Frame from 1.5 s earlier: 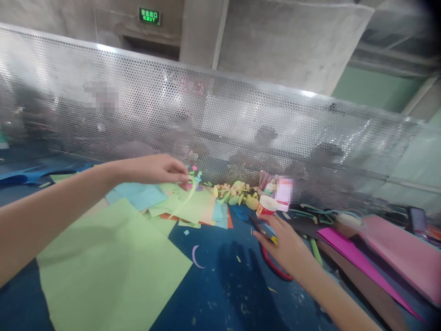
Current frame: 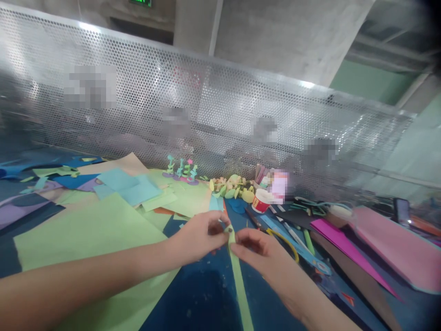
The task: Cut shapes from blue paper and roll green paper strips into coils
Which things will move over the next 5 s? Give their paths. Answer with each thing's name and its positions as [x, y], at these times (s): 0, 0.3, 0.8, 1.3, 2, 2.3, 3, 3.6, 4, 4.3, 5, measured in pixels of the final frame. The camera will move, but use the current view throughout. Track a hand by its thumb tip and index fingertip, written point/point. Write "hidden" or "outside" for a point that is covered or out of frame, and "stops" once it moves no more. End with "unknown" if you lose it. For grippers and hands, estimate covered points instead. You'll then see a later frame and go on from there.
light green paper strip: [236, 262] [237, 259] [238, 256] [219, 245] [233, 229] [225, 250] [233, 232] [234, 240] [241, 239] [238, 234] [242, 230]
left hand: [232, 236]/[230, 232] [234, 228]/[225, 223] [239, 240]/[231, 225] [234, 229]/[228, 220] [233, 237]/[234, 236] [236, 242]/[235, 239] [229, 236]/[232, 235] [228, 239]/[233, 241] [237, 239]/[244, 242] [231, 239]/[234, 237] [232, 224]/[235, 214]
right hand: [229, 244]/[233, 248] [232, 239]/[237, 244] [237, 231]/[249, 240] [241, 236]/[237, 231] [242, 239]/[237, 237] [242, 236]/[240, 238] [247, 227]/[240, 229] [243, 242]/[240, 244] [247, 234]/[247, 242] [249, 231]/[249, 238] [249, 226]/[250, 232]

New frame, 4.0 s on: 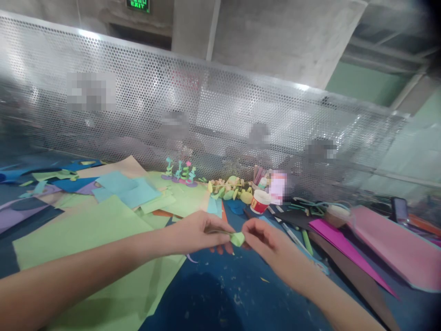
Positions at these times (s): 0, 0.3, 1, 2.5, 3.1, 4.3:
light green paper strip: [237, 239] [235, 234] [238, 230] [233, 238] [232, 239] [225, 251]
left hand: [233, 239]/[240, 242] [227, 239]/[231, 237] [228, 224]/[231, 215] [234, 234]/[226, 244] [234, 241]/[227, 250] [231, 251]/[225, 260]
right hand: [243, 234]/[243, 242] [244, 231]/[245, 238] [245, 226]/[246, 232] [240, 231]/[240, 236] [235, 231]/[235, 235] [227, 244]/[226, 250]

